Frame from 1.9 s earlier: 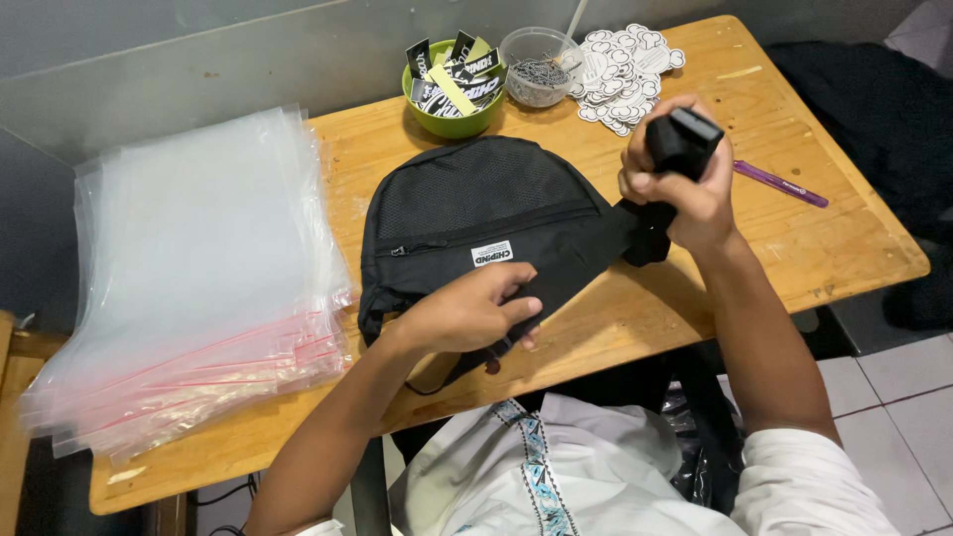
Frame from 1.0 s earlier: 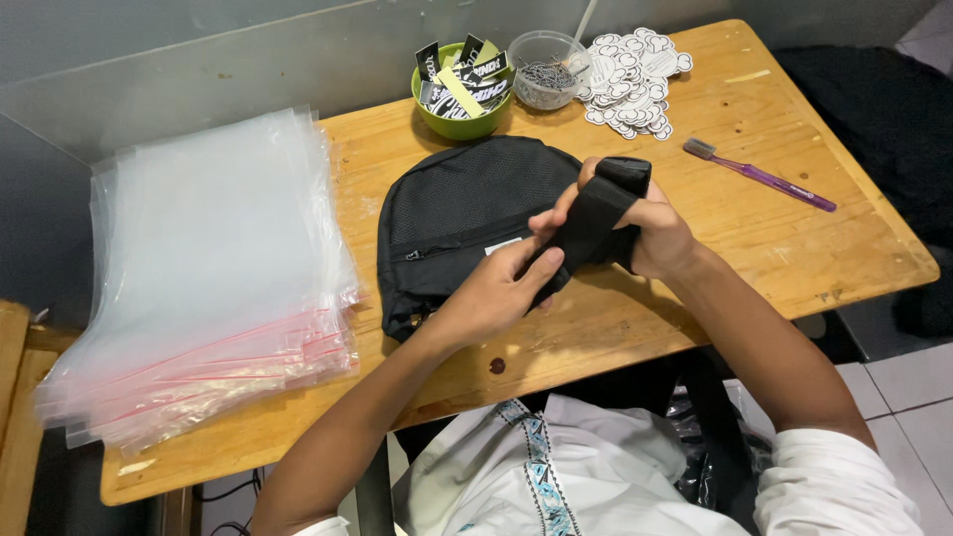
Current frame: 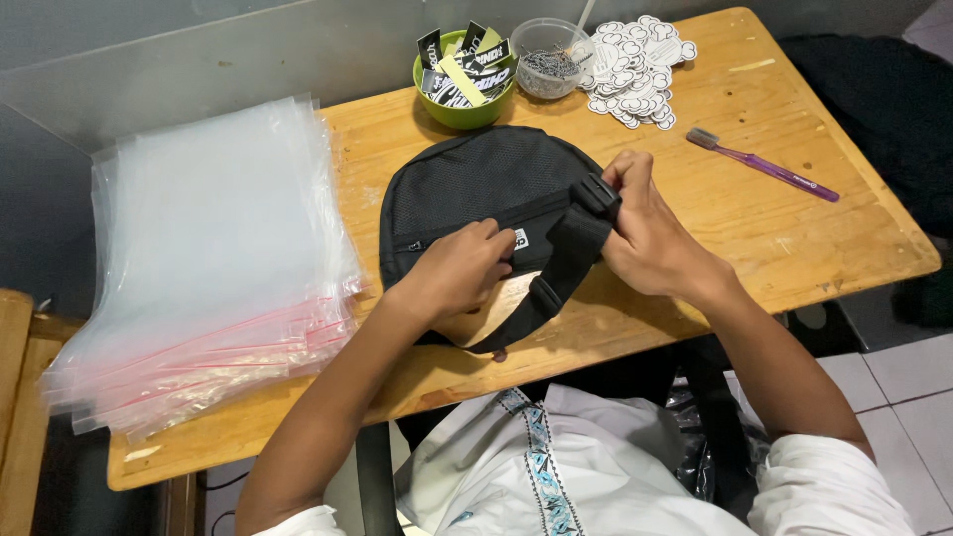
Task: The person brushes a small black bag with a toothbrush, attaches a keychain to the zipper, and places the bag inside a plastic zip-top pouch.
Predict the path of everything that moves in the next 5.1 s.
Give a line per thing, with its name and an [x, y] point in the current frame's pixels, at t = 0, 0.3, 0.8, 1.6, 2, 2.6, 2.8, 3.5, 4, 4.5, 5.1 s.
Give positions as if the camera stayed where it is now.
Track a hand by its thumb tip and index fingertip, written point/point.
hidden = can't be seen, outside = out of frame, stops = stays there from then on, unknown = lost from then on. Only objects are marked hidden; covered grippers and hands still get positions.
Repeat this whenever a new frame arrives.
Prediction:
small black waist bag with strap: [491, 211] [534, 212] [549, 198] [553, 217] [564, 219] [574, 238] [568, 236] [553, 221] [552, 212] [561, 226] [558, 245]
left hand: [507, 271]/[503, 256] [523, 234]/[522, 231] [540, 223]/[544, 234] [547, 255]/[546, 258] [562, 259]/[560, 264] [530, 341]/[519, 282] [511, 327]/[508, 285] [486, 301]/[490, 260] [480, 291]/[492, 259] [525, 259]/[495, 242] [518, 260]/[524, 193]
right hand: [594, 208]/[616, 187] [580, 266]/[575, 223] [565, 231]/[556, 227] [542, 310]/[565, 270] [544, 259]/[540, 258] [599, 336]/[604, 320] [646, 291]/[647, 249] [640, 249]/[630, 243] [612, 253]/[607, 231] [584, 240]/[588, 198] [574, 284]/[583, 226]

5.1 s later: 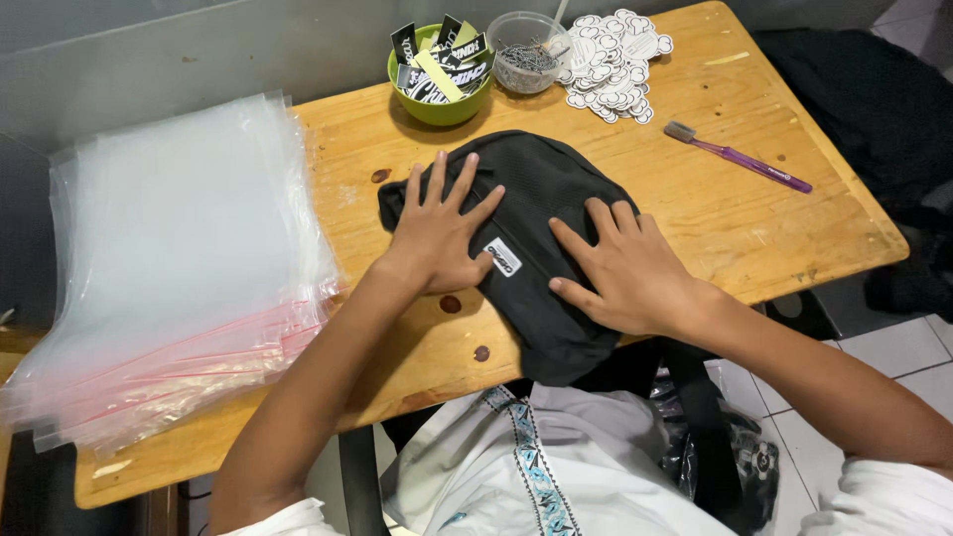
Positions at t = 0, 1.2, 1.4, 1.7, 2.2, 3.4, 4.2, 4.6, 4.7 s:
small black waist bag with strap: [533, 243] [531, 248] [529, 251] [523, 249] [520, 251] [519, 245] [515, 252] stops
purple toothbrush: [739, 156] [620, 137] [500, 154] [495, 185] [496, 178] [556, 332] [581, 186] [515, 140] [542, 142]
left hand: [493, 259]/[497, 191] [449, 210]/[431, 225] [441, 203]/[427, 217] [434, 210]/[422, 210] [433, 210]/[424, 211] [445, 245]/[434, 238] [488, 271]/[514, 235] stops
right hand: [549, 282]/[558, 223] [621, 164]/[638, 143] [506, 161]/[514, 148] [490, 185]/[507, 183] [495, 182]/[511, 186] [546, 334]/[568, 332] [587, 190]/[603, 184] [528, 151]/[531, 149] [555, 152]/[558, 149]

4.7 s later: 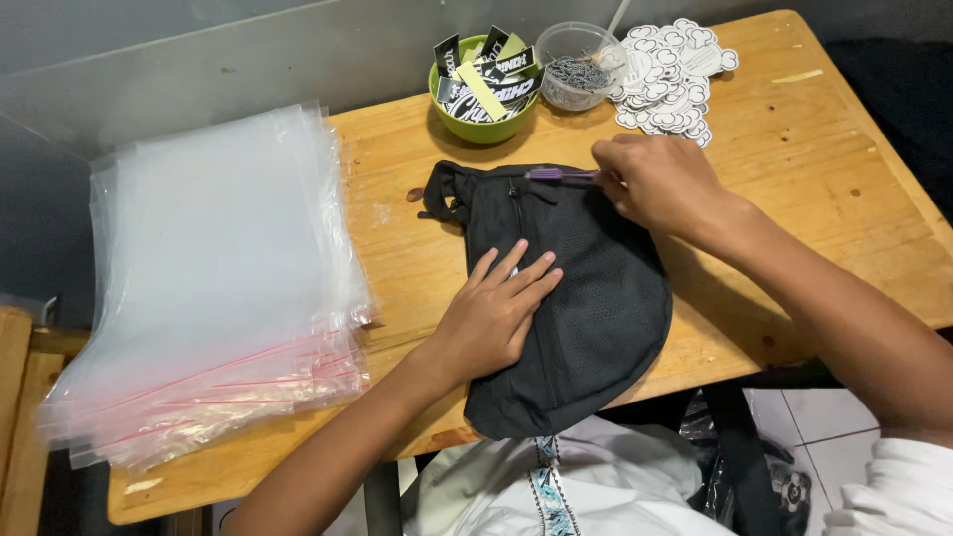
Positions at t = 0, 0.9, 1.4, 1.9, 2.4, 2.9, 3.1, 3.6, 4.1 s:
small black waist bag with strap: [560, 292] [562, 294] [563, 296] [555, 297] [561, 298] [559, 302] [559, 304] [572, 307] [575, 301]
purple toothbrush: [599, 176] [672, 424] [653, 386] [629, 331] [605, 192] [740, 348] [780, 412] [785, 378] [697, 296]
left hand: [533, 306]/[563, 275] [533, 312]/[565, 277] [535, 313]/[565, 276] [510, 301]/[517, 256] [513, 313]/[565, 276] [508, 320]/[564, 281] [531, 317]/[560, 286] [642, 335]/[678, 333] [638, 319]/[652, 332]
right hand: [609, 183]/[613, 180] [680, 432]/[705, 439] [647, 412]/[668, 412] [633, 335]/[654, 329] [614, 203]/[611, 184] [746, 366]/[769, 373] [786, 418]/[810, 430] [795, 398]/[801, 400] [699, 309]/[706, 309]

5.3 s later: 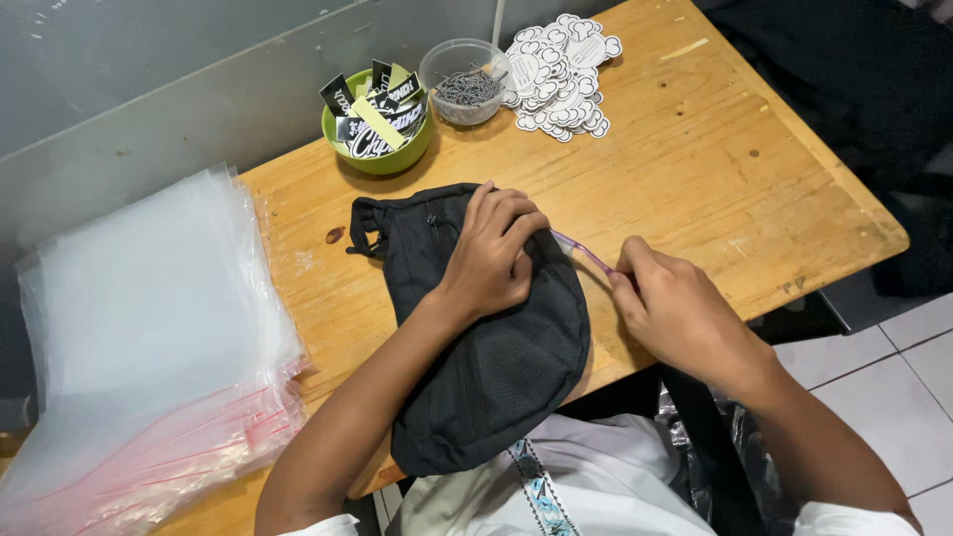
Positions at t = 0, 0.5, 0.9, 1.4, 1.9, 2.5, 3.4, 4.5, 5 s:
small black waist bag with strap: [484, 320] [483, 322] [481, 324] [477, 321] [476, 327] [460, 337] [485, 326] stops
purple toothbrush: [605, 268] [571, 211] [609, 230] [526, 186] [672, 309] [608, 299] [554, 176] [500, 215] [564, 219]
left hand: [514, 252]/[545, 227] [522, 237]/[535, 228] [526, 243]/[539, 239] [522, 240]/[535, 234] [515, 252]/[526, 235] [398, 360]/[425, 342] [422, 295]/[392, 285] [469, 255]/[471, 256] [474, 254]/[479, 259]
right hand: [614, 275]/[627, 279] [577, 226]/[585, 217] [617, 240]/[623, 235] [537, 195]/[541, 189] [677, 329]/[684, 317] [574, 306]/[597, 310] [558, 228]/[573, 209] [519, 214]/[513, 218] [580, 220]/[577, 216]

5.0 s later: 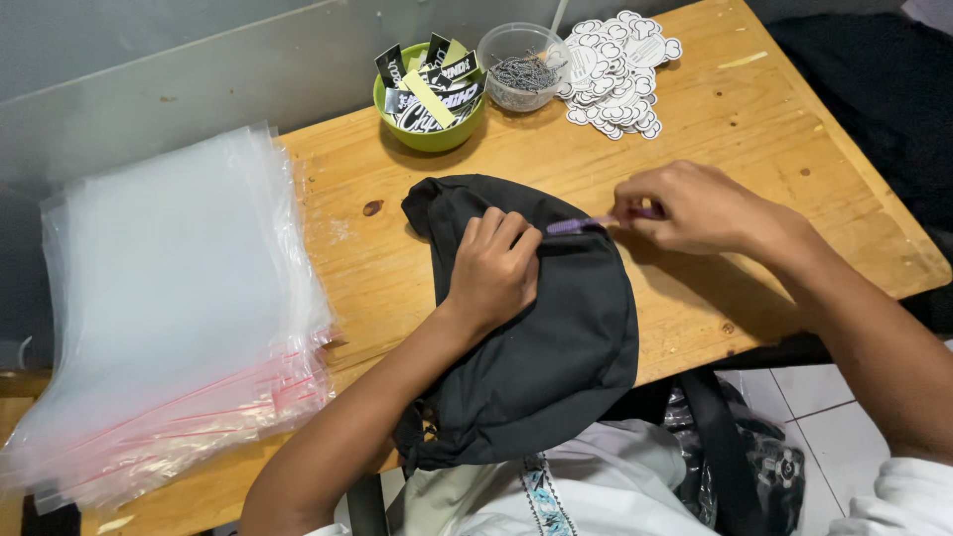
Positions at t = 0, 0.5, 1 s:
purple toothbrush: [618, 219] [579, 178] [619, 200]
left hand: [523, 244]/[529, 249] [521, 241]/[531, 239] [526, 244]/[538, 203]
right hand: [635, 221]/[632, 217] [591, 189]/[589, 182] [627, 218]/[627, 215]

